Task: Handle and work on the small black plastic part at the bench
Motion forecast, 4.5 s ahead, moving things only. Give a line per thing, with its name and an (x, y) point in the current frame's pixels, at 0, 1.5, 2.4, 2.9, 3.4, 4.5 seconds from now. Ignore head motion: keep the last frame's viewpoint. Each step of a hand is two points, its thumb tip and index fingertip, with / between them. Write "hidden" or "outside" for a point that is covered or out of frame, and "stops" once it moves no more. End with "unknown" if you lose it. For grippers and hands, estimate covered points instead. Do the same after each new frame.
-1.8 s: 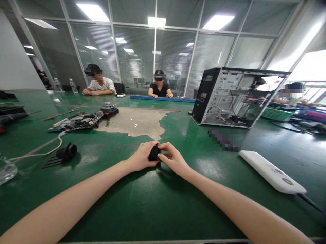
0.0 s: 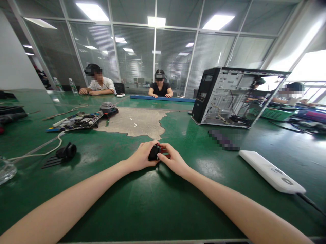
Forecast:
right hand: (159, 155)/(158, 146) (159, 156)/(158, 148) (162, 151)/(164, 147) (157, 153)/(159, 149) stops

